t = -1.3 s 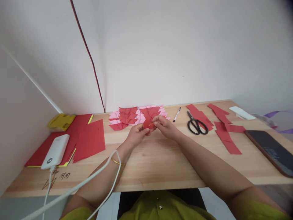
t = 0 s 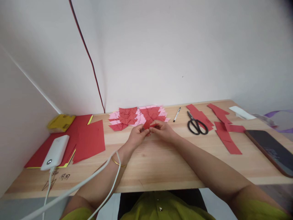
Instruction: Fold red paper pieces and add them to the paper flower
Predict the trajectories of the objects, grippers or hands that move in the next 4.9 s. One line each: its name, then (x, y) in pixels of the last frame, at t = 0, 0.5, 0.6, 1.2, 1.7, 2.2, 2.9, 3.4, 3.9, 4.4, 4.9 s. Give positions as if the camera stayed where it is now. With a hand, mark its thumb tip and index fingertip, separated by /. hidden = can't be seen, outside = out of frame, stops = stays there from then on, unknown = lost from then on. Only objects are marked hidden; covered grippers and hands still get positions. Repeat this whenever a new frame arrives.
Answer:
small folded red paper piece: (148, 125) (152, 124) (154, 125) (154, 128) (153, 129) (152, 127) stops
right hand: (150, 129)/(151, 128) (151, 129)/(149, 127) (151, 129)/(149, 128) (151, 131)/(149, 128) (151, 131)/(151, 129) (151, 129)/(150, 128) (152, 124)/(151, 129) (159, 117)/(150, 126) (152, 126)/(152, 126) (150, 128)/(152, 129) (150, 128)/(152, 131)

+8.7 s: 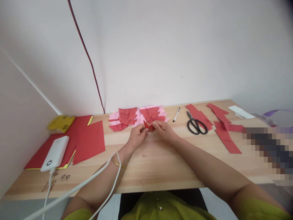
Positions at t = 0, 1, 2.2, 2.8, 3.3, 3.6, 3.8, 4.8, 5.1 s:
right hand: (152, 124)/(150, 129) (151, 125)/(150, 128) (149, 129)/(150, 127) (150, 128)/(150, 128) (150, 128)/(150, 129) (149, 131)/(149, 132) stops

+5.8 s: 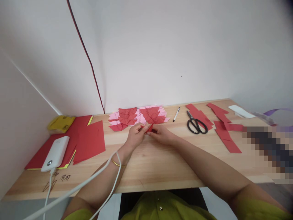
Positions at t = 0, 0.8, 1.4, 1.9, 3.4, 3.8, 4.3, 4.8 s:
right hand: (148, 133)/(148, 134) (149, 129)/(149, 128) (151, 126)/(149, 129) (149, 130)/(151, 133) (148, 133)/(150, 135) (148, 131)/(152, 134) (148, 129)/(149, 128) (149, 129)/(149, 128)

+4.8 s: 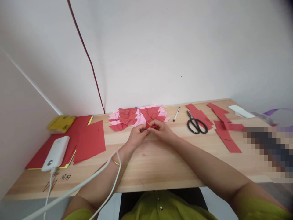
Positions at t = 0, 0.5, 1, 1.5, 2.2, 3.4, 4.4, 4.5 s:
left hand: (151, 130)/(149, 132) (150, 132)/(150, 134) (150, 133)/(150, 136) (148, 129)/(152, 128) (145, 127)/(147, 129) (146, 126)/(144, 129) (150, 130)/(148, 134) (151, 130)/(148, 134)
right hand: (149, 129)/(150, 128) (149, 129)/(151, 129) (152, 124)/(152, 129) (151, 129)/(148, 128) (159, 120)/(159, 121) (152, 126)/(152, 126) (150, 128)/(150, 127) (150, 129)/(150, 128)

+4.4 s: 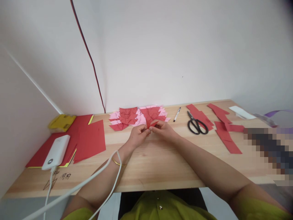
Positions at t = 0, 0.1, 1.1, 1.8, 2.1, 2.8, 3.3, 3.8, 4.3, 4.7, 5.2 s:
right hand: (150, 128)/(151, 127) (150, 129)/(150, 128) (151, 127)/(150, 127) (150, 130)/(153, 132) (149, 131)/(152, 134) (149, 131)/(152, 135) (149, 131)/(152, 135) (151, 127)/(152, 130) stops

